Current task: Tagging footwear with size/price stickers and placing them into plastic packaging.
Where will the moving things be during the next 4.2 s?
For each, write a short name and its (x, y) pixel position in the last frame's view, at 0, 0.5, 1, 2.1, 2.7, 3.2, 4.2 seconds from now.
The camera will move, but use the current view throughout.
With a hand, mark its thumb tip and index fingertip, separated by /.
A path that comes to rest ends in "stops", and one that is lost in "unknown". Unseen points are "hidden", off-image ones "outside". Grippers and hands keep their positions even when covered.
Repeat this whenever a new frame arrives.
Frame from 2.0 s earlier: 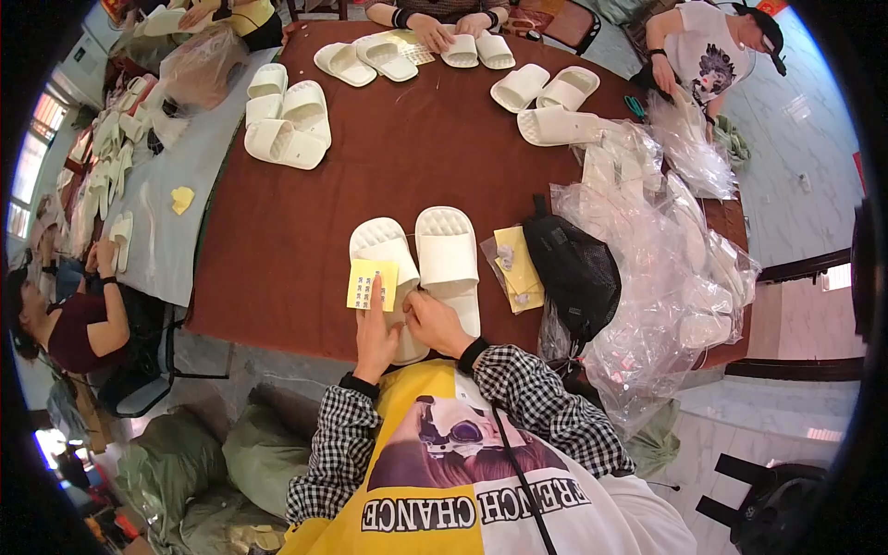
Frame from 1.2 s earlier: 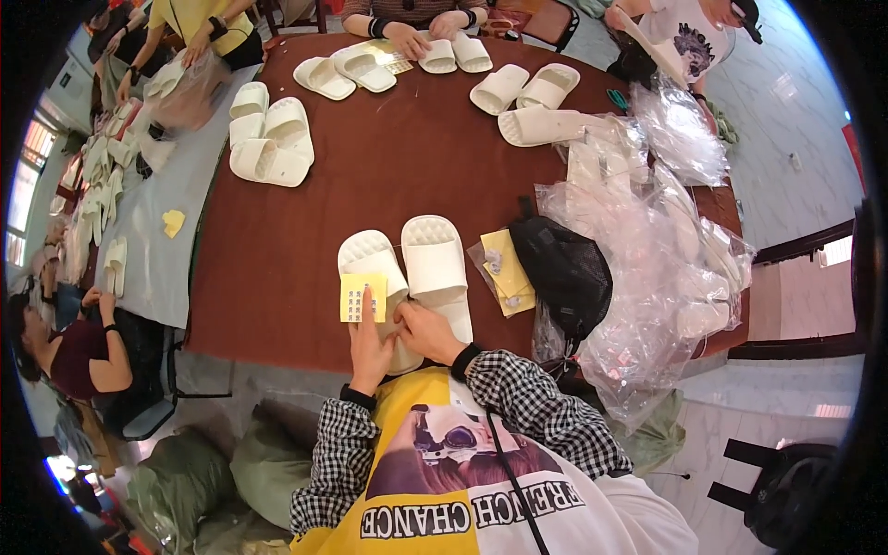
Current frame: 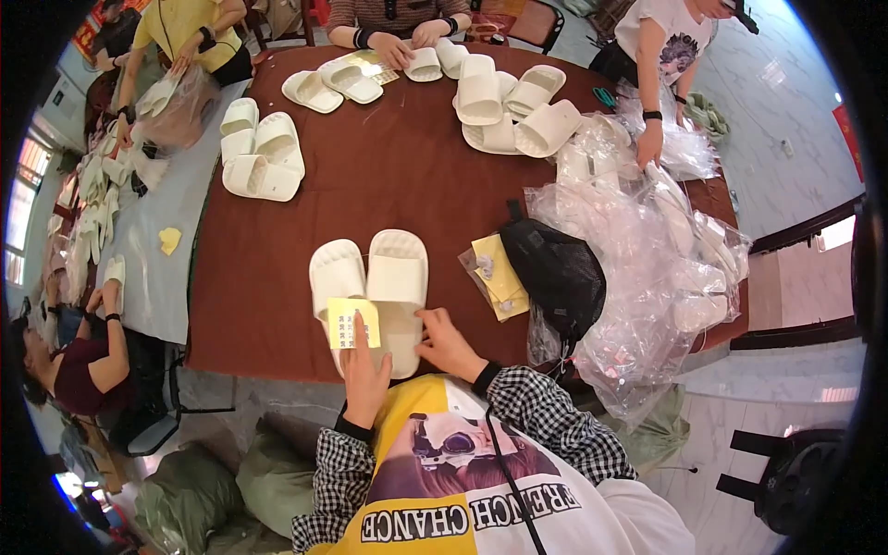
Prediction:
yellow size sticker sheet: (352, 323) (323, 323) (245, 272) (294, 265) (298, 318) (293, 287) (364, 267)
white slipper: (341, 298) (297, 294) (192, 248) stops
white slipper: (397, 298) (353, 297) (221, 257) stops
white slipper: (479, 90) (479, 90) (479, 90) (445, 113) (385, 336) (351, 313) (377, 306)
white slipper: (548, 129) (548, 129) (548, 129) (472, 165) (410, 259) (396, 272) (430, 293)
left hand: (389, 359)/(358, 315) (362, 344)/(331, 314) (278, 280)/(245, 261) (322, 283)/(297, 260) (339, 335)/(301, 308) (340, 322)/(296, 283) (398, 322)/(371, 264)
right hand: (418, 348)/(417, 312) (450, 278)/(444, 267) (499, 176)/(496, 169) (462, 170)/(463, 164) (448, 246)/(441, 227) (434, 295)/(440, 272) (453, 331)/(459, 297)

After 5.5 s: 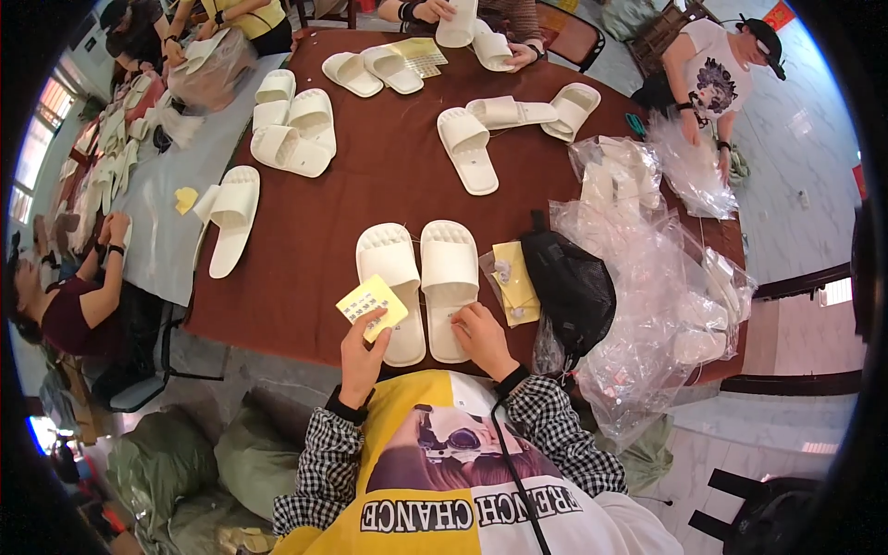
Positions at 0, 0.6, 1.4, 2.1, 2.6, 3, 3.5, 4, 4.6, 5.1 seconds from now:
yellow size sticker sheet: (372, 307) (402, 325) (405, 332) (405, 333) (402, 329) (374, 308) stops
left hand: (388, 332)/(383, 313) (410, 344)/(410, 317) (406, 340)/(407, 326) (407, 343)/(407, 328) (403, 340)/(404, 325) (381, 331)/(387, 310) (377, 332)/(387, 319) stops
right hand: (457, 326)/(458, 320) (425, 334)/(422, 315) (428, 335)/(428, 327) (428, 335)/(431, 329) (436, 331)/(438, 324) (464, 317)/(468, 313) (458, 312)/(459, 311) (455, 310)/(455, 309) (455, 310)/(457, 308) (458, 311)/(463, 301)

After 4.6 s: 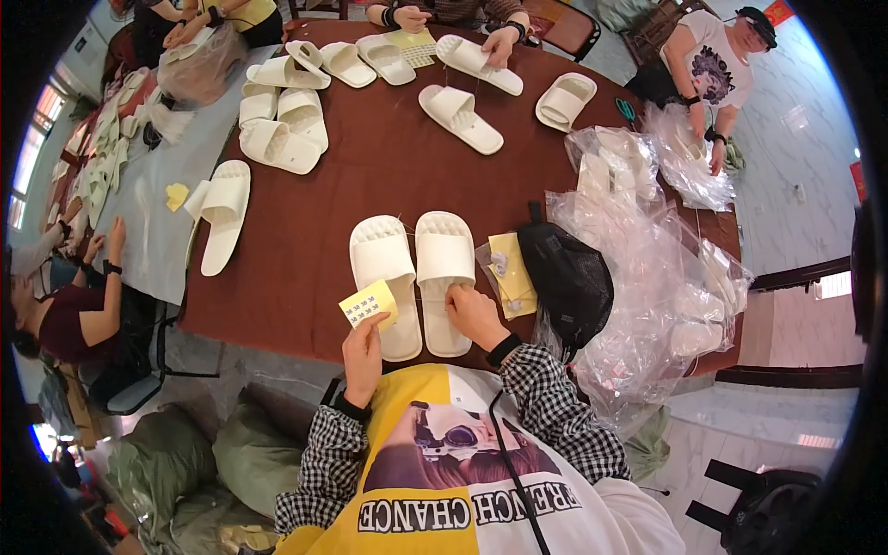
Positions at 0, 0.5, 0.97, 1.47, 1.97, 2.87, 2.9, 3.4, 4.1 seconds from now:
yellow size sticker sheet: (368, 305) (368, 305) (358, 303) (355, 299) (360, 299) (377, 299) (377, 300) (363, 306) (332, 308)
white slipper: (386, 284) (386, 284) (386, 284) (386, 284) (386, 284) (388, 280) (388, 281) (325, 276) (297, 274)
white slipper: (445, 282) (445, 282) (445, 282) (445, 282) (445, 282) (445, 281) (445, 282) (385, 280) (353, 275)
white slipper: hidden hidden hidden hidden hidden (527, 144) (527, 144) (527, 144) (488, 170)
white slipper: hidden hidden hidden hidden hidden (538, 144) (538, 144) (538, 144) (514, 163)
left hand: (374, 326)/(385, 315) (375, 327)/(385, 315) (366, 326)/(374, 310) (367, 326)/(370, 302) (377, 329)/(376, 298) (401, 343)/(387, 296) (401, 343)/(387, 295) (406, 349)/(374, 297) (364, 337)/(336, 298)
right hand: (450, 302)/(452, 301) (453, 304)/(458, 293) (450, 306)/(457, 296) (448, 308)/(455, 299) (446, 309)/(455, 301) (454, 318)/(467, 286) (453, 319)/(465, 286) (423, 334)/(413, 322) (493, 193)/(507, 172)

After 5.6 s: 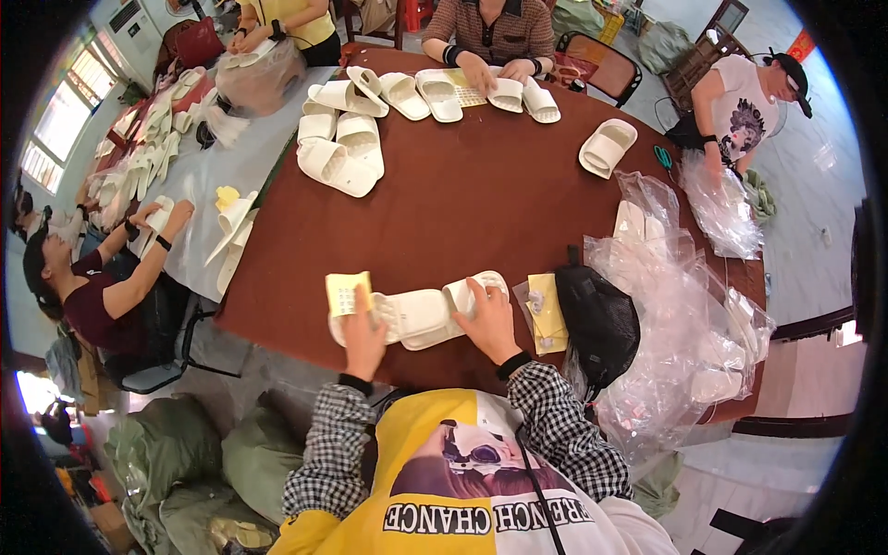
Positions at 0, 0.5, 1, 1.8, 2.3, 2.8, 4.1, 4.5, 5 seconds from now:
yellow size sticker sheet: (348, 293) (371, 285) (462, 274) (472, 281) (468, 279) (464, 276) (747, 383) (527, 289) (469, 325)
white slipper: (386, 318) (386, 324) (444, 318) stops
white slipper: (458, 308) (487, 308) stops
left hand: (384, 324)/(359, 284) (368, 323)/(380, 283) (446, 304)/(474, 276) (455, 306)/(482, 287) (452, 306)/(481, 289) (455, 309)/(481, 280) (640, 463)/(643, 428) (514, 362)/(535, 314) (470, 355)/(481, 334)
right hand: (461, 316)/(473, 281) (499, 311)/(495, 287) (499, 334)/(515, 300) (496, 334)/(497, 331) (539, 307)/(543, 307) (542, 321)/(544, 318) (528, 358)/(527, 354) (527, 355)/(527, 350) (493, 350)/(494, 326)

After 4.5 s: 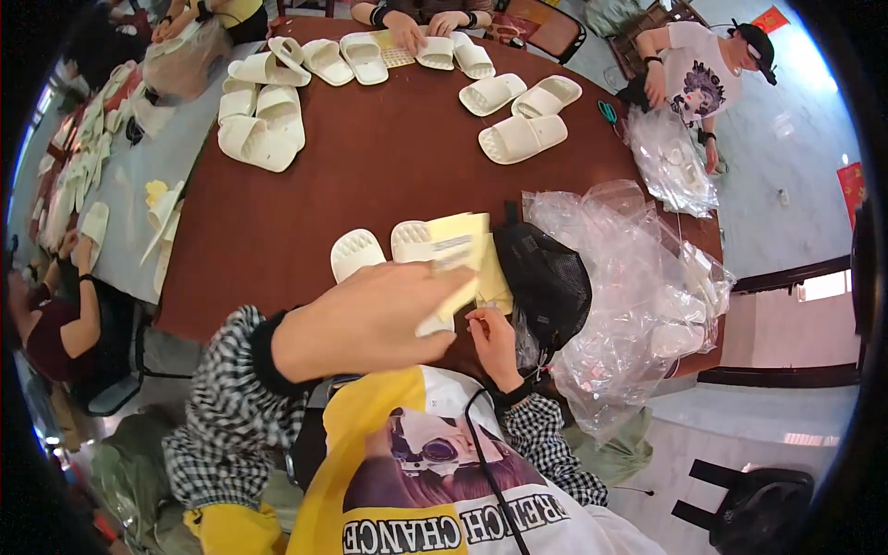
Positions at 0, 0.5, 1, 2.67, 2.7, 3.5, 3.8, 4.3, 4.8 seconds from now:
yellow size sticker sheet: (458, 253) (403, 297) (402, 310) (350, 299) stops
left hand: (450, 338)/(470, 281) (407, 330)/(417, 305) (400, 332)/(401, 312) (346, 323)/(355, 314) stops
right hand: (472, 322)/(471, 317) (432, 321)/(431, 295) (429, 323)/(428, 307) (432, 298)/(433, 296) (432, 298)/(433, 296) (431, 299)/(436, 292) (431, 298)/(436, 290) (424, 298)/(432, 288) (418, 301)/(427, 289)

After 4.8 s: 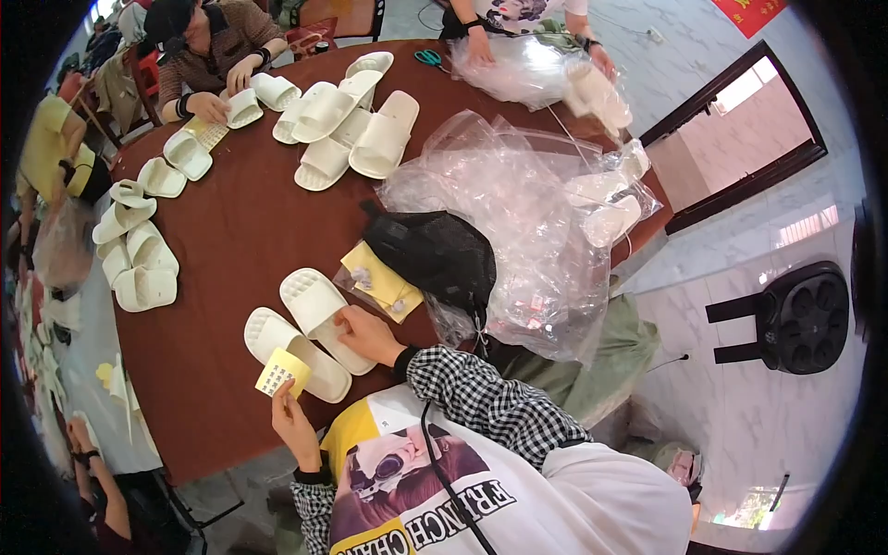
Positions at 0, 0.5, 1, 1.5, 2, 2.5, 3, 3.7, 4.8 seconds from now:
yellow size sticker sheet: (283, 375) (283, 374) (271, 370) (268, 373) (228, 379) (224, 332) (231, 386) (219, 391) (175, 387)
white slipper: (297, 354) (297, 354) (297, 354) (296, 352) (270, 366) (276, 370) (285, 368) (261, 382) (120, 405)
white slipper: (327, 321) (327, 321) (327, 321) (324, 320) (299, 345) (317, 349) (307, 322) (296, 368) (123, 387)
left hand: (288, 395)/(290, 383) (292, 397)/(293, 382) (298, 393)/(284, 370) (308, 392)/(271, 370) (272, 391)/(229, 374) (268, 366)/(236, 342) (291, 394)/(246, 384) (282, 394)/(230, 380) (213, 406)/(183, 385)
right hand: (340, 337)/(341, 323) (342, 328)/(343, 319) (352, 333)/(352, 320) (353, 332)/(354, 311) (328, 346)/(320, 325) (330, 342)/(308, 300) (330, 319)/(335, 272) (313, 358)/(310, 341) (372, 163)/(367, 163)

